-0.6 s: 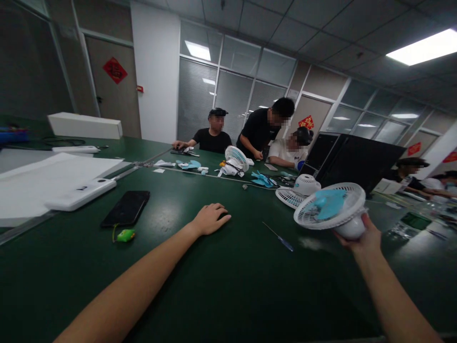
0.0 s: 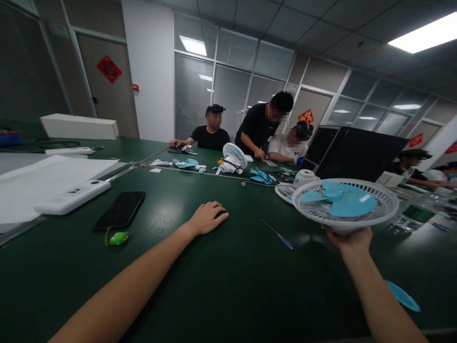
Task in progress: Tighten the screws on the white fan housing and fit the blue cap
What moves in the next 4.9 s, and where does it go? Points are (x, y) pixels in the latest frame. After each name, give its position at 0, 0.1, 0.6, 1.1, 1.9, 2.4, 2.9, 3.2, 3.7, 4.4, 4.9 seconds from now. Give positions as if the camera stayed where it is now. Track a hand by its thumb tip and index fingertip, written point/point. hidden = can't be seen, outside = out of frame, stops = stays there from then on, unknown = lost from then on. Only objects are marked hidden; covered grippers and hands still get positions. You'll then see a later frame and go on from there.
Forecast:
white fan with blue blades: (345, 206) (335, 207) (247, 256) (242, 263) (242, 263) (242, 264) stops
purple-handled screwdriver: (279, 236) (279, 236) (279, 236) (279, 236) (279, 236) (279, 236) (279, 236) (279, 236) (279, 236) (294, 161) (284, 189)
left hand: (228, 214)/(227, 213) (227, 212)/(226, 212) (222, 200)/(225, 207) (221, 199)/(224, 207) (229, 182)/(236, 187) (260, 248)/(263, 219) (254, 266)/(267, 225) (258, 259)/(262, 225) (261, 262)/(261, 218) (258, 231)/(264, 219) (258, 231)/(264, 223)
right hand: (359, 210)/(336, 198) (354, 202)/(327, 191) (250, 241)/(248, 209) (296, 200)/(293, 196) (300, 207)/(301, 211) (251, 215)/(249, 218) (248, 223)/(246, 228) (262, 238)/(245, 238) (281, 234)/(285, 233) (301, 160)/(304, 159) (288, 172)/(292, 159)

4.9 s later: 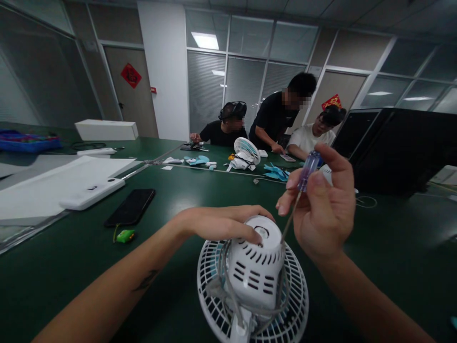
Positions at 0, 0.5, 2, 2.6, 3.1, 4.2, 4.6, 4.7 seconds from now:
white fan with blue blades: (253, 276) (257, 276) (249, 244) (249, 245) stops
purple-handled screwdriver: (300, 191) (292, 196) (282, 176) (287, 167) (281, 165) (281, 169) (284, 170) (285, 168)
left hand: (265, 244)/(274, 232) (261, 292)/(274, 230) (265, 232)/(264, 195) (266, 232)/(266, 194) (265, 230)/(266, 193) (261, 202)/(266, 194) (262, 203)/(262, 195) (262, 204)/(262, 195)
right hand: (307, 167)/(313, 150) (299, 186)/(320, 154) (283, 171)/(293, 147) (285, 170)/(298, 140) (281, 170)/(292, 142) (281, 183)/(290, 143) (285, 184)/(294, 145) (287, 183)/(298, 144)

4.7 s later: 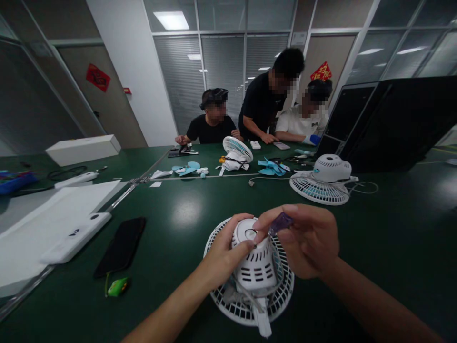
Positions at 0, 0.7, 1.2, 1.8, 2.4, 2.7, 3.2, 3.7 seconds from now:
purple-handled screwdriver: (274, 228) (257, 219) (269, 218) (265, 222) (271, 220) (269, 221) (269, 222) (330, 177)
left hand: (256, 241)/(256, 221) (251, 240)/(255, 216) (260, 245)/(268, 241) (260, 249)/(260, 248) (261, 250)/(257, 253) stops
right hand: (280, 235)/(287, 209) (269, 215)/(265, 189) (273, 216)/(262, 190) (269, 218)/(271, 194) (267, 219)/(279, 199) (271, 216)/(284, 195) (274, 214)/(271, 192) (327, 168)/(349, 166)

